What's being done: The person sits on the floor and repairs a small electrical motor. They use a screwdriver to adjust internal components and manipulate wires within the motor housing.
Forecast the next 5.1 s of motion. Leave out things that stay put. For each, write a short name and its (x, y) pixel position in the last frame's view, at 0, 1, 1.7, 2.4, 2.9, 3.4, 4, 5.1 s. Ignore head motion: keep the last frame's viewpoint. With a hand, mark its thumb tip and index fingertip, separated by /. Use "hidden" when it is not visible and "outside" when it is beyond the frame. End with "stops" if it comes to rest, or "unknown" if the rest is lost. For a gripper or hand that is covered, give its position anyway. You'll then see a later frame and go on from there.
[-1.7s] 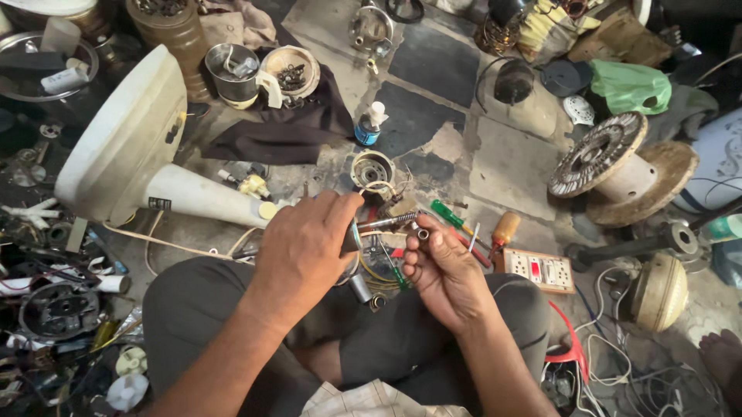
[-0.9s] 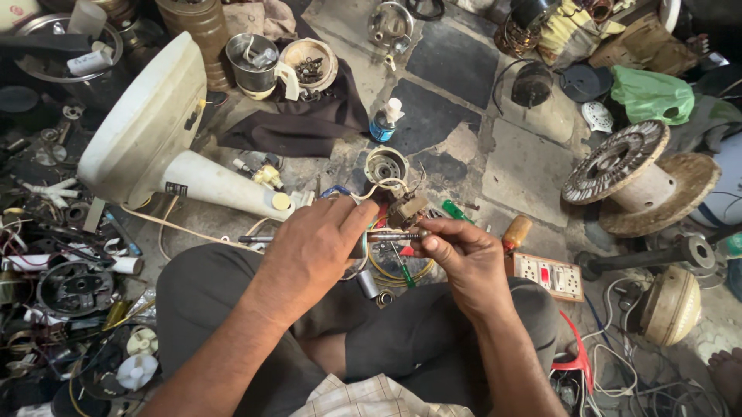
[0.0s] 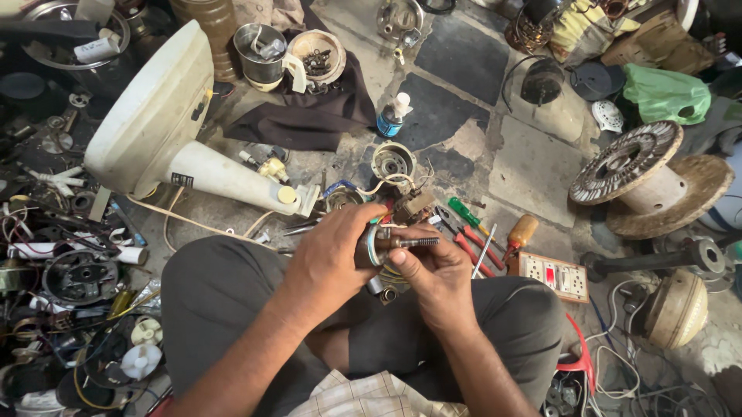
motor rotor with steel shaft: (373, 243) (391, 314) (386, 315) (392, 287) (404, 281) stops
left hand: (387, 264)/(381, 208) (403, 335)/(394, 285) (401, 334)/(388, 285) (335, 281)/(350, 244) (331, 244)/(335, 241) (338, 249)/(342, 242) (332, 251)/(333, 252) (346, 252)/(344, 251)
right hand: (394, 254)/(396, 236) (409, 318)/(409, 302) (404, 319)/(405, 306) (413, 277)/(391, 282) (425, 273)/(404, 278) (422, 276)/(400, 280) (425, 279)/(401, 282) (424, 277)/(408, 277)

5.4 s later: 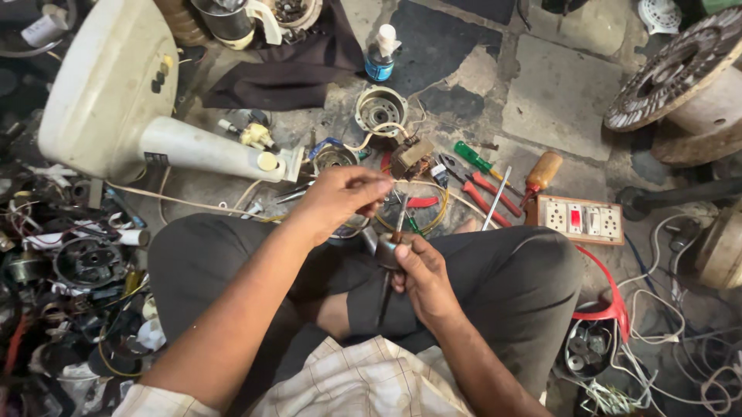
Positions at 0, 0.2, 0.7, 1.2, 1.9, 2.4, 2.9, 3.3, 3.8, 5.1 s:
motor rotor with steel shaft: (391, 250) (389, 259) (385, 258) (379, 261) (368, 274) (361, 260) (354, 305) (335, 298) stops
left hand: (383, 187)/(389, 186) (389, 206)/(393, 202) (373, 246)/(383, 239) (380, 239)/(385, 238) (383, 287)/(370, 253) (366, 277)/(369, 223) (365, 328)/(375, 289) (364, 138)/(352, 120) (355, 134)/(359, 93) (290, 106)/(281, 75)
right hand: (402, 247)/(390, 241) (393, 257)/(384, 246) (386, 260)/(383, 244) (380, 263)/(379, 251) (383, 258)/(382, 252) (427, 243)/(415, 233) (446, 197)/(447, 186) (410, 102)/(412, 89) (391, 97)/(386, 95) (398, 85)/(396, 76)

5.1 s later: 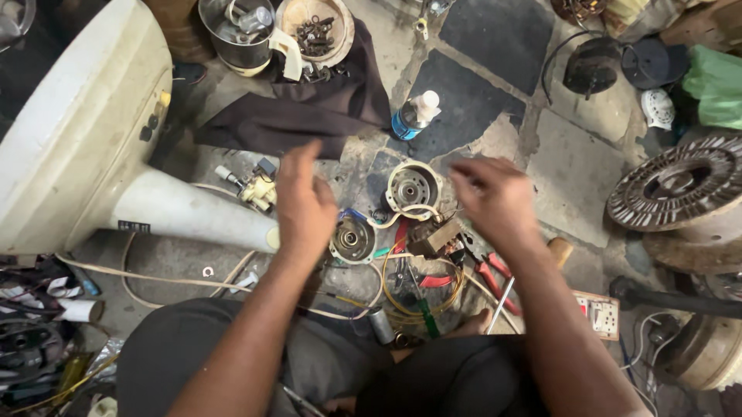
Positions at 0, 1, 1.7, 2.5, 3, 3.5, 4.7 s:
round metal motor end cover: (413, 188) (395, 188) (423, 192) (420, 191) (415, 192) (415, 185) (415, 185)
metal bearing retainer ring: (401, 342) (401, 342) (401, 342) (401, 342) (401, 342) (401, 342) (395, 231)
left hand: (321, 180)/(317, 146) (367, 209)/(364, 193) (416, 183)/(420, 177) (408, 203)/(409, 202) (405, 210)/(405, 208) (423, 315)/(429, 307) (400, 246)/(399, 218)
right hand: (454, 176)/(453, 164) (516, 219)/(518, 208) (515, 220)/(517, 209) (514, 219)/(513, 208) (511, 221)/(511, 211) (516, 225)/(516, 216) (432, 244)/(445, 194)

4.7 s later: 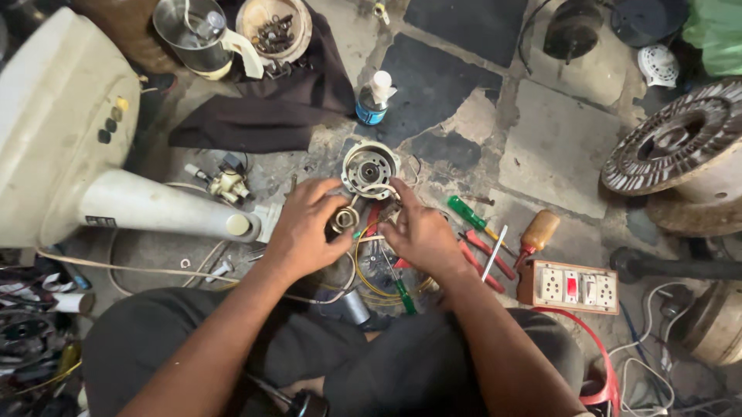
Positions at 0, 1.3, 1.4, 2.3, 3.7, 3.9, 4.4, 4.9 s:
round metal motor end cover: (370, 169) (367, 189) (371, 187) stops
metal bearing retainer ring: (345, 218) hidden hidden hidden (344, 173) (307, 169) (322, 174) (321, 169)
laminated motor stator with coil: hidden (386, 231) (389, 232) (397, 244) (401, 241) (407, 240) stops
left hand: (347, 230)/(344, 203) (366, 172)/(351, 175) (366, 175)/(356, 180) (366, 170)/(357, 179) (366, 172)/(349, 173) (328, 167)/(315, 156) (332, 183)/(319, 156) (331, 176)/(314, 162)
right hand: (386, 230)/(395, 181) (388, 206)/(399, 200) (400, 208)/(406, 201) (382, 258)/(410, 229) (387, 255)/(414, 217) (414, 200)/(449, 159) (427, 168)/(427, 156) (429, 171)/(431, 158)

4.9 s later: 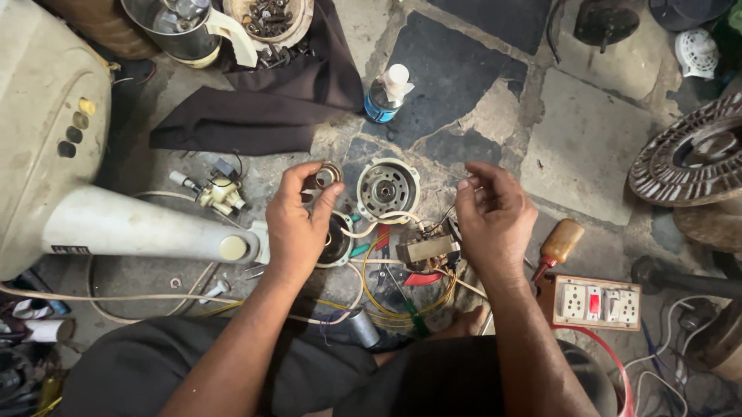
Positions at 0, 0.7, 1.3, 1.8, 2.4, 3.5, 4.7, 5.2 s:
metal bearing retainer ring: (327, 177) (386, 188) (389, 193) (387, 193) (385, 193) (385, 195) (381, 186) (385, 191)
left hand: (339, 186)/(318, 167) (372, 192)/(388, 175) (374, 196)/(385, 194) (377, 195)/(382, 190) (360, 194)/(385, 170) (368, 213)/(359, 178) stops
right hand: (466, 185)/(469, 168) (464, 185)/(469, 168) (466, 186)/(470, 169) (463, 187)/(468, 171) (459, 186)/(463, 172) (385, 205)/(383, 184) (393, 202)/(389, 188) (394, 204)/(388, 182)

